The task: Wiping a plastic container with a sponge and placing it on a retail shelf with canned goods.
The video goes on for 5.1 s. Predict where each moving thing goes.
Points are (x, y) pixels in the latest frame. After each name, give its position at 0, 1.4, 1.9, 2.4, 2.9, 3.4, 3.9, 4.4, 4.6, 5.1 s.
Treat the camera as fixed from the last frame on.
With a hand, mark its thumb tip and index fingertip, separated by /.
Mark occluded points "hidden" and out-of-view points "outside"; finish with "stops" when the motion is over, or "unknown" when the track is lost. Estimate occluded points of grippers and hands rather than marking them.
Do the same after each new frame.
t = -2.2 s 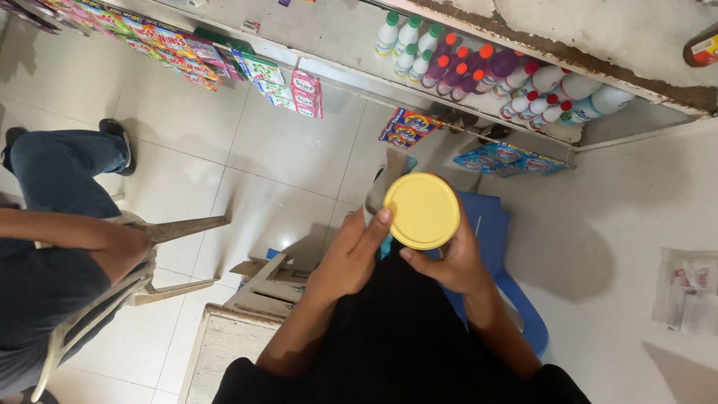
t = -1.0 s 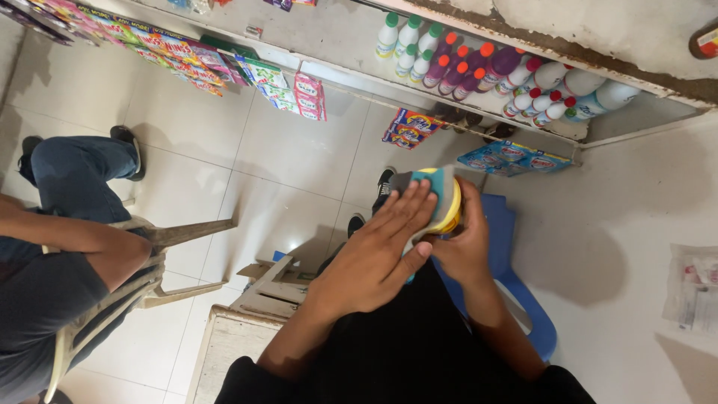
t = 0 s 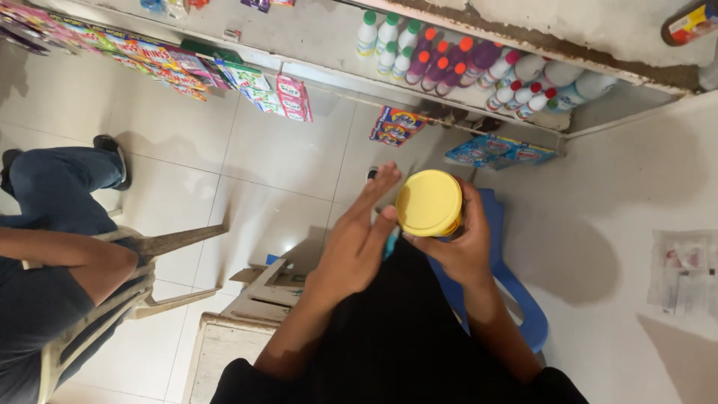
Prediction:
yellow plastic tub with lid: (430, 205) (397, 200) (397, 196) (402, 193) (390, 186) (396, 182) (407, 190) (394, 210) (393, 215) (404, 212)
teal and gray wiping cloth: (390, 240) (370, 189) (368, 185) (371, 180) (349, 178) (378, 152) (391, 158) (365, 193) (345, 220) (400, 174)
left hand: (391, 210)/(399, 172) (373, 210)/(377, 166) (364, 204)/(374, 163) (360, 193)/(375, 153) (338, 177)/(354, 146) (368, 178)/(384, 160) (377, 198)/(399, 165) (350, 200)/(385, 178) (331, 197)/(368, 159) (389, 208)/(405, 168)
right hand: (403, 237)/(448, 179) (373, 246)/(399, 170) (372, 235)/(401, 162) (381, 228)/(411, 161) (368, 221)/(393, 153) (377, 218)/(396, 151) (386, 219)/(404, 160) (377, 245)/(399, 183) (374, 250)/(398, 186) (375, 242)/(400, 186)

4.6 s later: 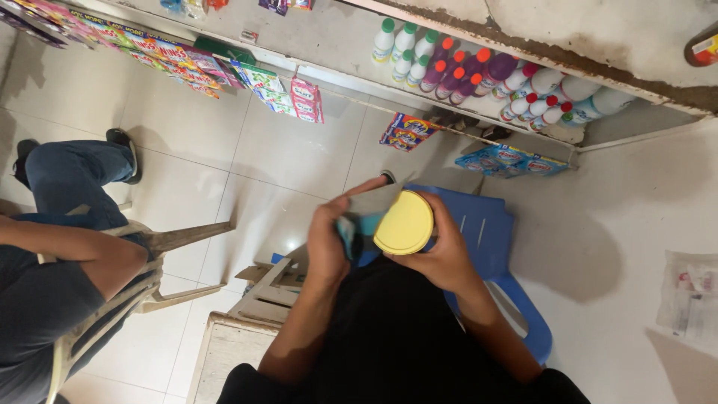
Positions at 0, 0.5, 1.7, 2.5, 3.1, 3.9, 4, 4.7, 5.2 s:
yellow plastic tub with lid: (405, 223) (415, 221) (434, 218) (421, 222) (416, 211) (426, 209) (433, 210) (432, 198) (427, 206)
teal and gray wiping cloth: (359, 228) (416, 185) (424, 190) (415, 201) (362, 185) (406, 192) (410, 189) (380, 206) (379, 199)
left hand: (346, 205)/(383, 168) (404, 218)/(420, 178) (431, 228)/(441, 196) (396, 212)/(416, 204) (355, 204)/(351, 181) (412, 217)/(412, 181) (424, 229)/(424, 185) (389, 207)/(409, 203) (385, 196)/(402, 175)
right hand: (384, 258)/(411, 195) (385, 250)/(413, 195) (405, 233)/(432, 194) (396, 240)/(423, 193) (392, 245)/(429, 190) (395, 232)/(426, 186) (398, 230)/(430, 186) (410, 234)/(441, 193) (401, 246)/(438, 176)

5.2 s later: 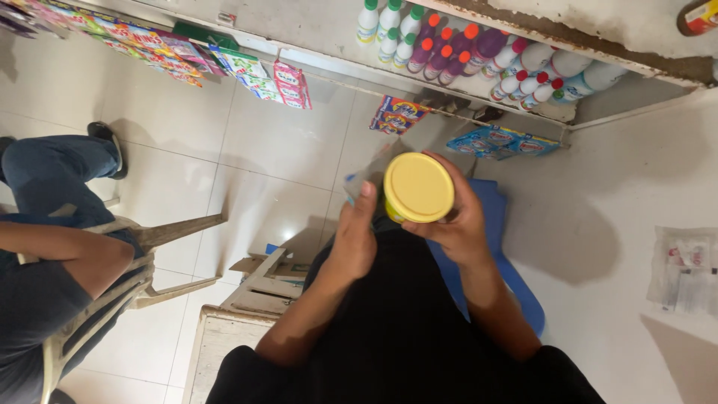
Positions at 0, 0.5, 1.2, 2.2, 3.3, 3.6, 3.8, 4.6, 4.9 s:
yellow plastic tub with lid: (418, 189) (416, 196) (419, 170) (459, 159) (452, 174) (419, 184) (414, 190) (428, 166) (453, 180)
teal and gray wiping cloth: (368, 182) (371, 177) (369, 181) (411, 168) (409, 184) (378, 186) (374, 175) (387, 160) (422, 158)
left hand: (374, 177)/(391, 157) (372, 176)/(412, 171) (375, 193)/(386, 144) (408, 180)/(423, 138) (413, 199)/(418, 147) (370, 190)/(381, 144) (362, 187)/(381, 139) (386, 166)/(394, 120) (419, 167)/(426, 126)
right hand: (394, 230)/(428, 157) (393, 246)/(425, 159) (389, 211)/(437, 139) (425, 192)/(482, 131) (415, 210)/(475, 147) (407, 225)/(457, 159) (401, 235)/(442, 151) (424, 205)/(458, 133) (441, 225)/(466, 133)

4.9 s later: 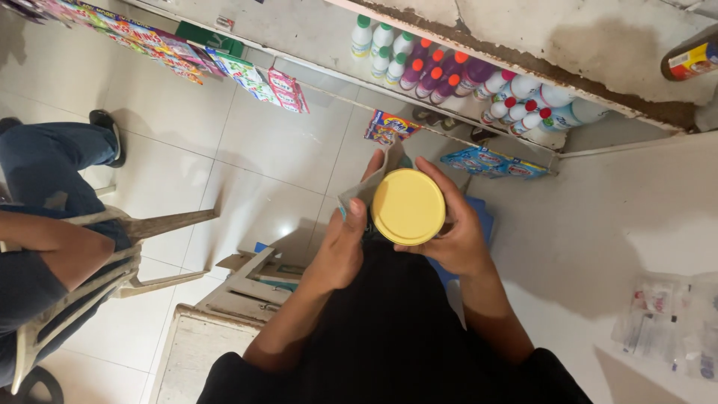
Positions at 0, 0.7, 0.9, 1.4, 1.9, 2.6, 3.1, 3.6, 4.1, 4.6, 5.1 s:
yellow plastic tub with lid: (408, 206) (412, 176) (417, 185) (428, 187) (433, 185) (427, 188) (430, 189) (422, 184) (446, 170) (428, 173) (453, 174)
teal and gray wiping cloth: (366, 187) (369, 179) (375, 178) (391, 179) (390, 179) (384, 184) (392, 186) (382, 183) (401, 189) (382, 174) (407, 188)
left hand: (356, 199)/(377, 154) (364, 190)/(377, 140) (368, 188)/(390, 139) (391, 192)/(408, 143) (386, 185)/(406, 145) (386, 192)/(395, 151) (394, 200)/(401, 151) (386, 193)/(388, 145) (403, 193)/(420, 154) (385, 180)/(399, 149) (411, 200)/(422, 156)
right hand: (392, 252)/(426, 160) (401, 217)/(448, 148) (400, 227)/(444, 152) (399, 229)/(447, 152) (407, 228)/(452, 151) (404, 235)/(448, 151) (402, 230)/(448, 157) (408, 227)/(448, 154) (415, 205)/(478, 155) stops

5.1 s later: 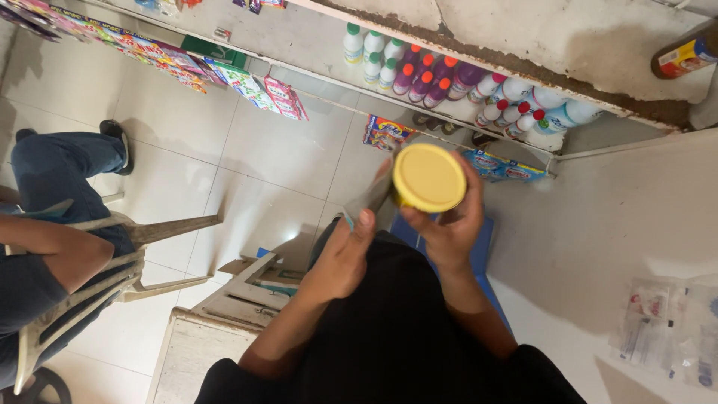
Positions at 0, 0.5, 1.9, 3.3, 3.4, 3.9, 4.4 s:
yellow plastic tub with lid: (429, 180) (404, 203) (353, 158) (497, 188) (487, 186) (505, 181) (482, 183)
teal and gray wiping cloth: (374, 195) (351, 199) (275, 164) (464, 173) (455, 162) (475, 200) (427, 179)
left hand: (373, 208)/(391, 164) (349, 208)/(372, 162) (281, 181)/(310, 135) (469, 184)/(486, 137) (462, 170)/(478, 133) (497, 209)/(504, 148) (411, 158)/(424, 125)
right hand: (394, 215)/(455, 158) (383, 252)/(428, 156) (312, 190)/(366, 138) (445, 203)/(533, 166) (452, 208)/(528, 166) (460, 196)/(532, 159) (454, 210)/(495, 169)

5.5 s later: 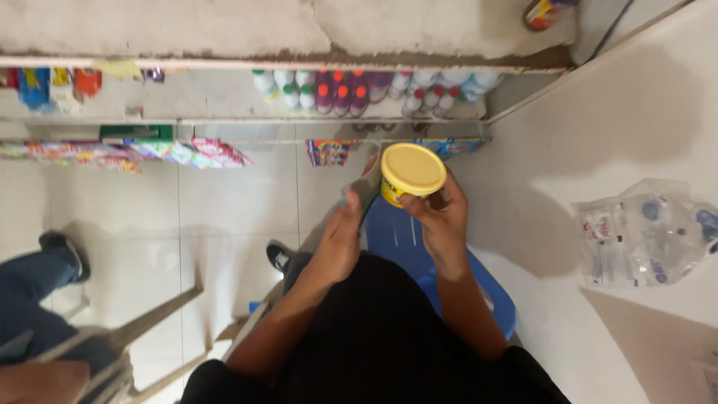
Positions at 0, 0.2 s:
left hand: (357, 180)/(384, 162) (331, 191)/(367, 197)
right hand: (396, 201)/(422, 163) (377, 204)/(419, 142)

